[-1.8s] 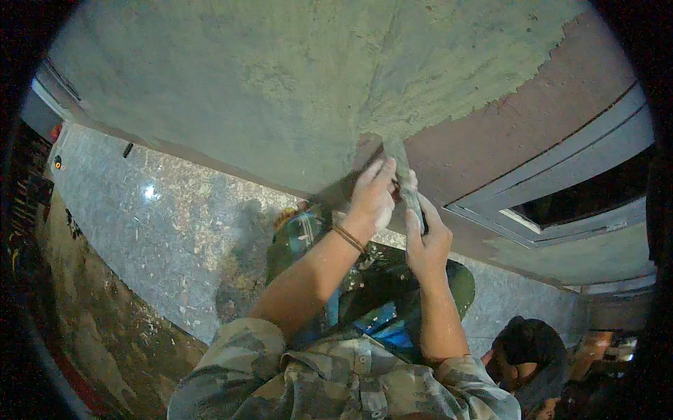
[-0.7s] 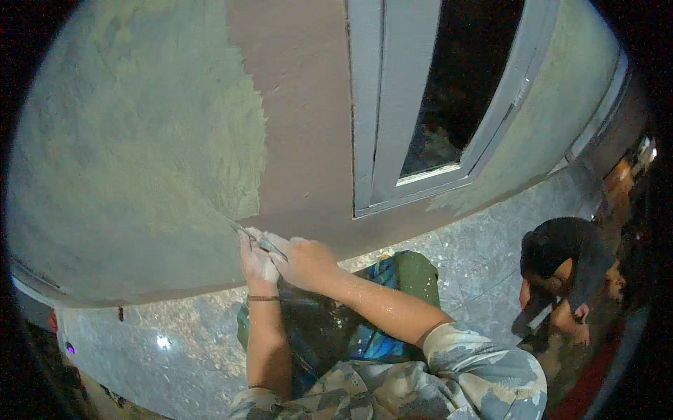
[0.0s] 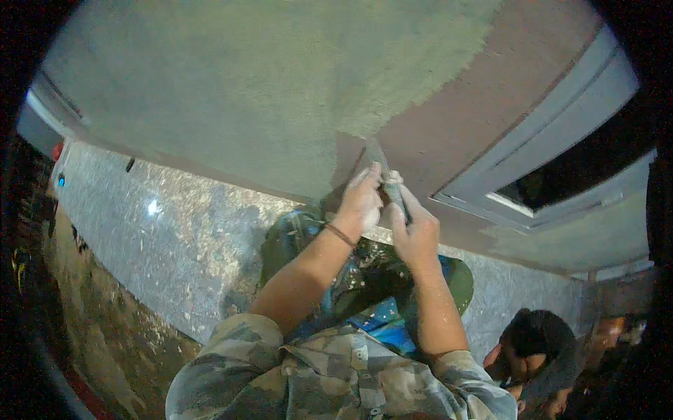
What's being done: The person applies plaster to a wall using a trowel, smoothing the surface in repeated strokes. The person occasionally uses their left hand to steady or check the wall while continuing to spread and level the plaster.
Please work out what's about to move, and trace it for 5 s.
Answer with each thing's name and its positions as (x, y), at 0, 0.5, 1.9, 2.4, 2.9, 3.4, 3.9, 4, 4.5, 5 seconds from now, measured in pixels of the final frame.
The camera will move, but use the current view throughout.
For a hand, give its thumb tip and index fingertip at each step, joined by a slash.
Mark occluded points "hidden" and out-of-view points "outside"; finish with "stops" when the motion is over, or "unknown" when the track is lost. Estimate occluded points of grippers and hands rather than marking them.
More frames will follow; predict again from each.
metal putty knife with gray handle: (389, 180) (388, 178) (377, 168) (387, 175) (382, 176) (372, 169) (392, 163) (381, 163) (385, 157) (377, 164)
left hand: (371, 164)/(381, 169) (373, 161)/(384, 169) (365, 155)/(384, 161) (371, 158)/(386, 164) (372, 163)/(388, 167) (363, 157)/(380, 161) (374, 155)/(391, 156) (374, 157)/(390, 157) stops
right hand: (388, 204)/(393, 181) (396, 203)/(401, 178) (389, 200)/(391, 170) (388, 198)/(392, 167) (391, 203)/(396, 172) (388, 202)/(387, 174) (409, 195)/(405, 164) (405, 192)/(399, 162) (393, 186)/(381, 156) (381, 183)/(375, 155)

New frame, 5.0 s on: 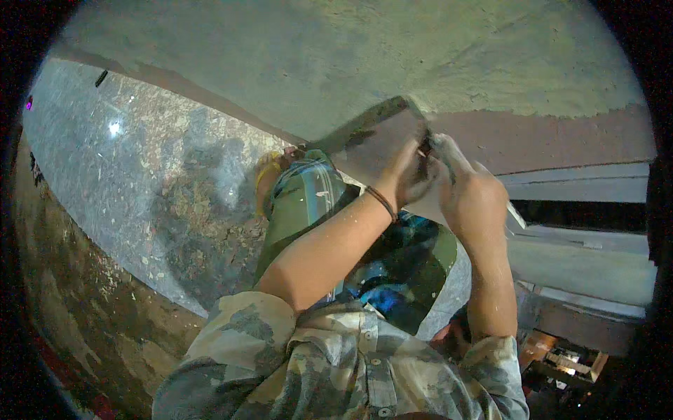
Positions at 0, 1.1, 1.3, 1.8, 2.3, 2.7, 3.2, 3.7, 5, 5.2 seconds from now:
metal putty knife with gray handle: (433, 140) (397, 134) (382, 128) (371, 126) (380, 126) (384, 118) (391, 120) (414, 106) (407, 114) (432, 101)
left hand: (419, 125)/(437, 136) (402, 129)/(399, 141) (389, 120)/(387, 139) (377, 121)/(368, 136) (392, 119)/(382, 132) (393, 124)/(380, 130) (405, 117)/(384, 122) (418, 114)/(400, 126) (433, 119)/(408, 121) (446, 118)/(427, 128)
right hand: (441, 163)/(443, 133) (380, 163)/(365, 174) (360, 153)/(341, 152) (331, 154)/(328, 147) (340, 147)/(346, 134) (347, 149)/(336, 137) (368, 143)/(358, 125) (367, 138)/(356, 119) (366, 139)/(359, 122) (377, 133)/(359, 120)

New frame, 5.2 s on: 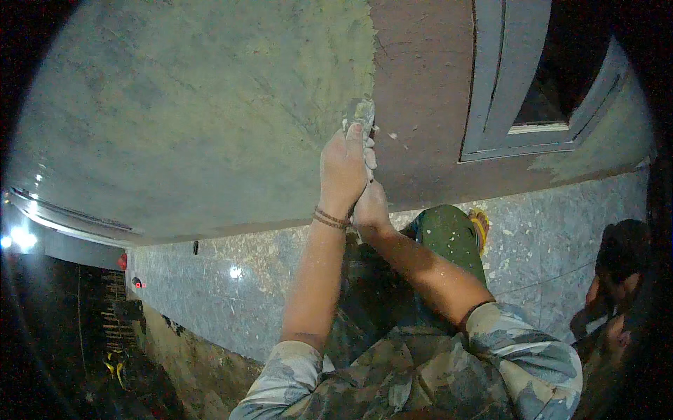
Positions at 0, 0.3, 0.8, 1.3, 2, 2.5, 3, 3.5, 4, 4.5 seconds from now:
metal putty knife with gray handle: (361, 127) (358, 119) (358, 139) (365, 116) (386, 156) (366, 179) (358, 181) (356, 180) (372, 146) (356, 161)
left hand: (359, 139)/(364, 155) (356, 126)/(363, 145) (355, 133)/(361, 150) (366, 116)/(368, 118) (346, 163)/(358, 160) (325, 169)/(364, 172) (330, 182)/(362, 187) (333, 191)/(359, 195) (341, 178)/(360, 181) (344, 181)/(357, 183)
right hand: (357, 182)/(344, 181) (353, 177)/(342, 174) (359, 175)/(347, 177) (370, 154)/(357, 159) (386, 168)/(378, 174) (360, 185)/(358, 195) (353, 183)/(343, 194) (349, 190)/(343, 192) (353, 163)/(338, 168) (352, 163)/(333, 170)

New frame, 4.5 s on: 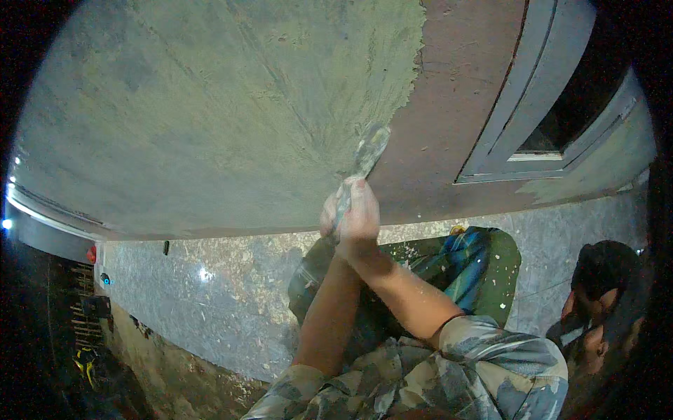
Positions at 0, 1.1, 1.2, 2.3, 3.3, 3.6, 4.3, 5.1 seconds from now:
metal putty knife with gray handle: (356, 175) (388, 179) (386, 180) (383, 154) (403, 210) (393, 204) (409, 193) (444, 192)
left hand: (338, 194)/(349, 196) (315, 187)/(280, 182) (317, 177)/(277, 168) (347, 70)/(313, 17) (344, 75)/(318, 17) (376, 62)/outside outside unknown
right hand: (363, 180)/(340, 186) (391, 180)/(373, 195) (388, 180)/(370, 194) (381, 162)/(367, 174) (392, 227)/(401, 212) (392, 228)/(398, 208) (407, 212)/(417, 189) (435, 239)/(459, 182)

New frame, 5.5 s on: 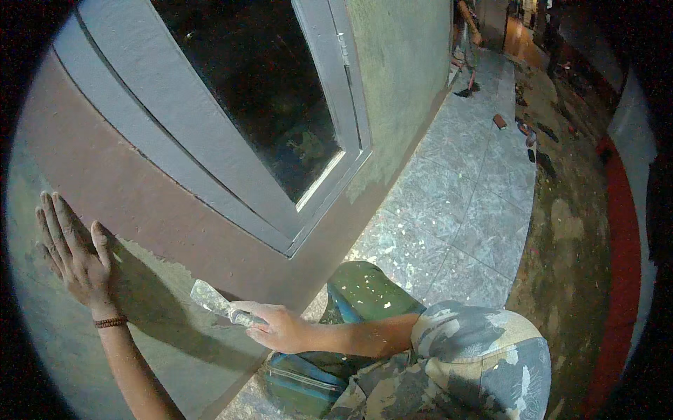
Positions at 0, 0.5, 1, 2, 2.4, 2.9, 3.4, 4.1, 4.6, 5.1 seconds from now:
metal putty knife with gray handle: (231, 311) (232, 312) (244, 308) (225, 296) (210, 283) (207, 279) (189, 271) (178, 276) (163, 275) (113, 246)
left hand: (89, 217)/(56, 189) (86, 224)/(52, 196) (97, 238)/(61, 220) (101, 233)/(61, 215) (98, 233)/(62, 212) (97, 234)/(61, 211) (99, 237)/(65, 211) (100, 236)/(68, 212) (99, 237)/(69, 214) (94, 237)/(64, 214)
right hand: (250, 331)/(231, 303) (251, 328)/(234, 301) (254, 319)/(243, 295) (236, 311)/(224, 280) (227, 303)/(216, 271) (215, 296)/(207, 263) (205, 290)/(190, 253) (187, 288)/(168, 250) (178, 290)/(156, 249) (133, 274)/(121, 228)

